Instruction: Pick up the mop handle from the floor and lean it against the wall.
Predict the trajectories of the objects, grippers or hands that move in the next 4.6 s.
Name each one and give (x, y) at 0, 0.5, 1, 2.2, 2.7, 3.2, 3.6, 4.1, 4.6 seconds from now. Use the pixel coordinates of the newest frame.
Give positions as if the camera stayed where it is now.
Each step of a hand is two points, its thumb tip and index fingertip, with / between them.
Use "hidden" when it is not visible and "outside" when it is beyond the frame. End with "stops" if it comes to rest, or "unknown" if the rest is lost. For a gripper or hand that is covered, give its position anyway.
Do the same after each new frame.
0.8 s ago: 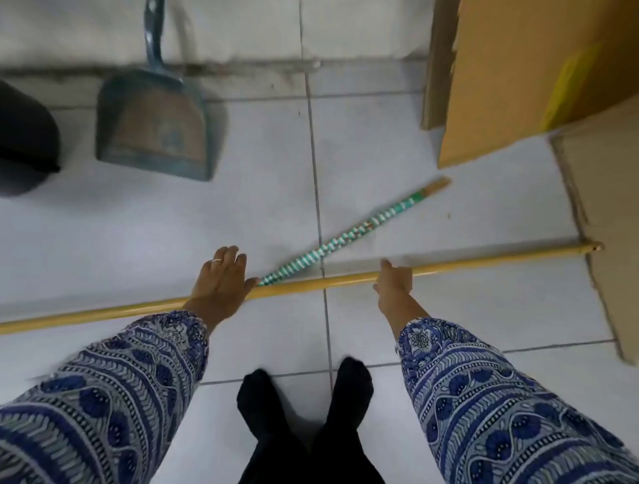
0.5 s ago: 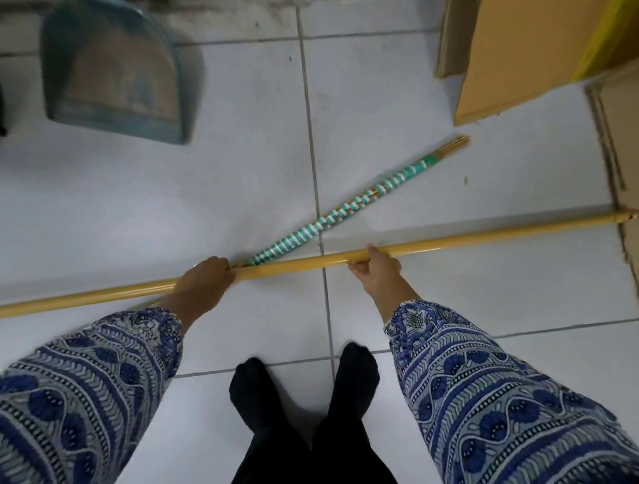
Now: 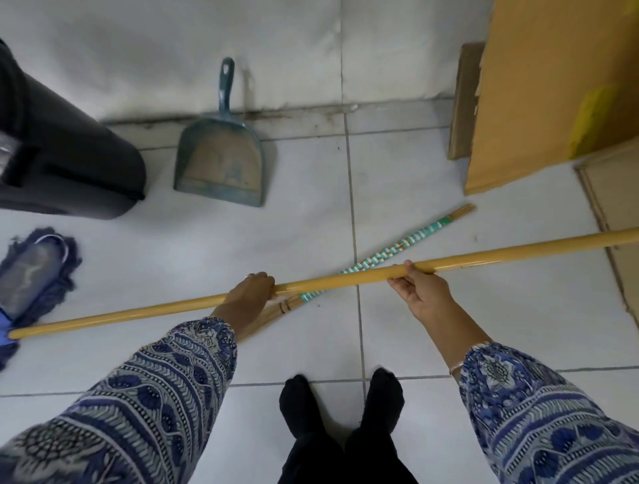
left hand: (270, 288)/(270, 295) (251, 181)/(225, 203) unknown

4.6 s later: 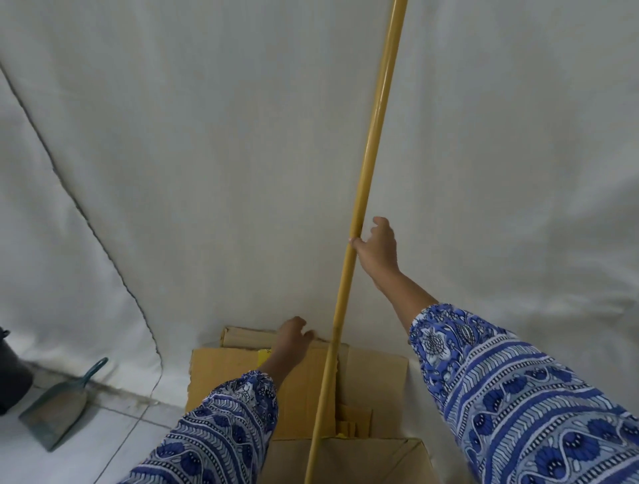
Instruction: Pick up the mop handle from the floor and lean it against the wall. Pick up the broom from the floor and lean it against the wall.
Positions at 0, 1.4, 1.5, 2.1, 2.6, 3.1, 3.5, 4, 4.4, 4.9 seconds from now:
blue flat mop with yellow handle: (340, 309) outside stops
left hand: (313, 329)/(302, 322) outside outside outside outside outside outside outside outside outside
right hand: (353, 238)/(374, 219) (70, 448)/(72, 446) (70, 469)/(64, 470) outside (53, 454)/(54, 460) outside outside outside (409, 478)/(414, 471) (430, 438)/(430, 430)

